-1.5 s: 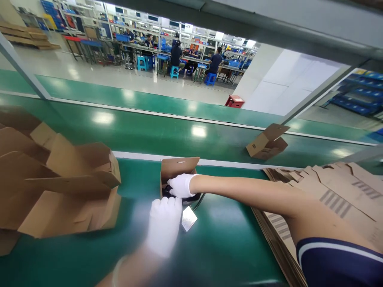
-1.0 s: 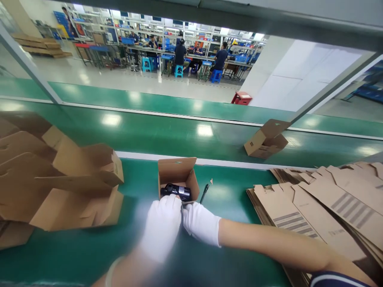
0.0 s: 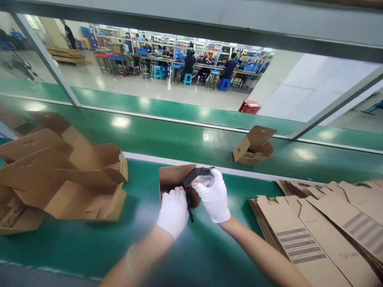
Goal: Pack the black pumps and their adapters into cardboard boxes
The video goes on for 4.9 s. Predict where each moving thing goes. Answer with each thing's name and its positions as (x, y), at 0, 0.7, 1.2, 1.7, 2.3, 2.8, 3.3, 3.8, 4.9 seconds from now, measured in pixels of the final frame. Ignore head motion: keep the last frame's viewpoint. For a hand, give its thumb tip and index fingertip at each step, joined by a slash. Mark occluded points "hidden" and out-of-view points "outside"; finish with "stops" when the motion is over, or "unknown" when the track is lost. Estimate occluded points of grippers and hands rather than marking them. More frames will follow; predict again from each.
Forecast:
brown cardboard box: (178, 187) (177, 186) (172, 187) (171, 190) (172, 188) (178, 183) (201, 168) (231, 150) (224, 145)
black pump: (190, 198) (166, 199) (164, 201) (166, 201) (163, 199) (174, 192) (201, 175) (229, 153) (222, 148)
black adapter with cable: (193, 177) (176, 190) (169, 190) (168, 193) (165, 193) (173, 183) (199, 170) (228, 151) (223, 144)
brown cardboard box: hidden hidden hidden hidden hidden (305, 237) (305, 237) (305, 237) (346, 276)
left hand: (186, 206)/(181, 189) (178, 215)/(182, 198) (175, 215)/(180, 215) (172, 215)/(179, 213) (172, 216)/(178, 216) (176, 206)/(181, 207) (198, 186)/(200, 187) (233, 164)/(231, 164) (283, 225)/(280, 224)
right hand: (194, 179)/(203, 170) (183, 193)/(180, 191) (181, 196)/(178, 194) (192, 203)/(190, 206) (176, 199)/(175, 197) (194, 196)/(194, 198) (221, 178)/(215, 170) (309, 196)/(312, 197) (290, 208)/(295, 211)

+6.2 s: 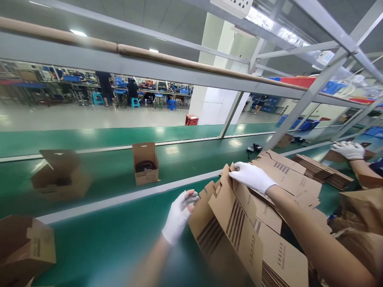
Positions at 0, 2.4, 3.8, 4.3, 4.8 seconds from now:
brown cardboard box: (235, 223) (155, 192) (165, 200) (167, 205) (171, 212)
left hand: (194, 203)/(193, 192) (167, 198)/(164, 182) (173, 213)/(151, 179) unknown

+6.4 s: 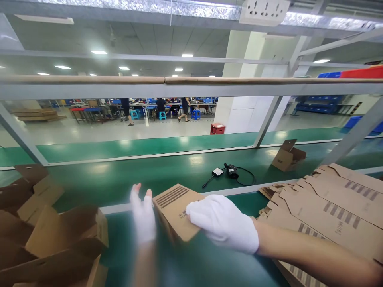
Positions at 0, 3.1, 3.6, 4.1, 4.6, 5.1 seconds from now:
brown cardboard box: (180, 211) (157, 235) stops
black pump: (232, 171) (291, 244) (162, 249) outside outside (145, 248)
left hand: (148, 190)/(142, 185) (167, 207)/(163, 194) (159, 251)/(157, 222) outside/(202, 263) outside/(169, 252) (163, 282)/(163, 262)
right hand: (199, 218)/(195, 221) (309, 241)/(258, 219) outside (211, 245)/(201, 251) outside/(165, 263) (156, 234)/(155, 228)

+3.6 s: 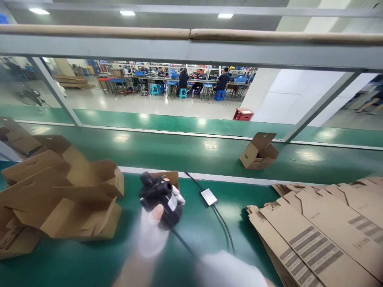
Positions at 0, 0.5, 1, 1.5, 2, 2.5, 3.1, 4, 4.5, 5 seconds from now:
brown cardboard box: (165, 185) (165, 185) (165, 185) (165, 185) (168, 197) (167, 201) (167, 201) (173, 205) stops
black pump: (162, 201) (192, 240) (162, 229) (150, 199) (166, 212) (162, 213) (172, 214) (174, 220) (174, 220) (170, 216)
black adapter with cable: (209, 196) (209, 196) (209, 196) (209, 196) (209, 196) (209, 196) (206, 232) (170, 206) (162, 201) (160, 200)
left hand: (161, 204)/(163, 184) (206, 276)/(196, 225) (180, 246)/(169, 209) (162, 228)/(163, 216) (164, 225)/(167, 219) (172, 231)/(168, 214) (179, 225)/(176, 203) (182, 229)/(177, 215) (181, 230)/(177, 217) (183, 228)/(178, 209)
right hand: outside/(196, 266) (207, 213)/(197, 214) (177, 236)/(165, 216) (161, 194)/(160, 190) (160, 216)/(164, 212) (210, 197)/(203, 195) (216, 250)/(208, 234) (184, 207)/(177, 197) (187, 200)/(179, 192) (180, 200)/(178, 200)

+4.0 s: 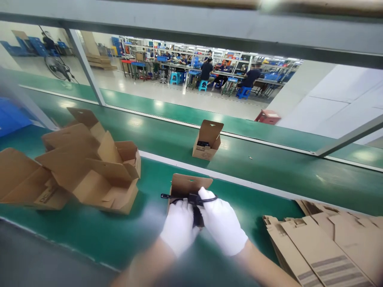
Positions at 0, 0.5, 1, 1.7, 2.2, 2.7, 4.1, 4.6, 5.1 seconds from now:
brown cardboard box: (189, 198) (190, 198) (188, 195) (181, 192) (182, 194) (180, 200) (182, 183) (195, 178) (228, 145)
black pump: (194, 214) (194, 212) (190, 206) (185, 209) (191, 211) (175, 219) (177, 196) (193, 188) (225, 150)
black adapter with cable: (195, 199) (189, 194) (184, 192) (209, 188) (191, 194) (170, 205) (175, 181) (191, 177) (226, 146)
left hand: (196, 223)/(191, 208) (196, 223)/(192, 210) (198, 222)/(193, 203) (181, 220)/(180, 203) (190, 220)/(185, 205) (190, 240)/(183, 220) (174, 205)/(167, 177) (187, 201)/(177, 173) (217, 165)/(210, 159)
right hand: (204, 203)/(196, 191) (209, 197)/(199, 187) (199, 195)/(197, 194) (208, 190)/(208, 192) (201, 192)/(197, 188) (179, 207)/(178, 208) (191, 199)/(185, 193) (221, 218)/(218, 219) (361, 235)/(374, 236)

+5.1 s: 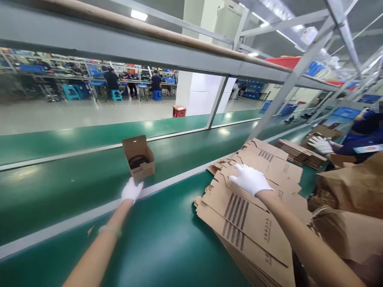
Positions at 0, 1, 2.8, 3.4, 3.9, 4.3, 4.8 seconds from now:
brown cardboard box: (248, 215) (133, 268) outside outside outside outside outside
right hand: (229, 176)/(233, 171) (155, 214)/(146, 207) outside (132, 249)/(119, 242) outside outside outside

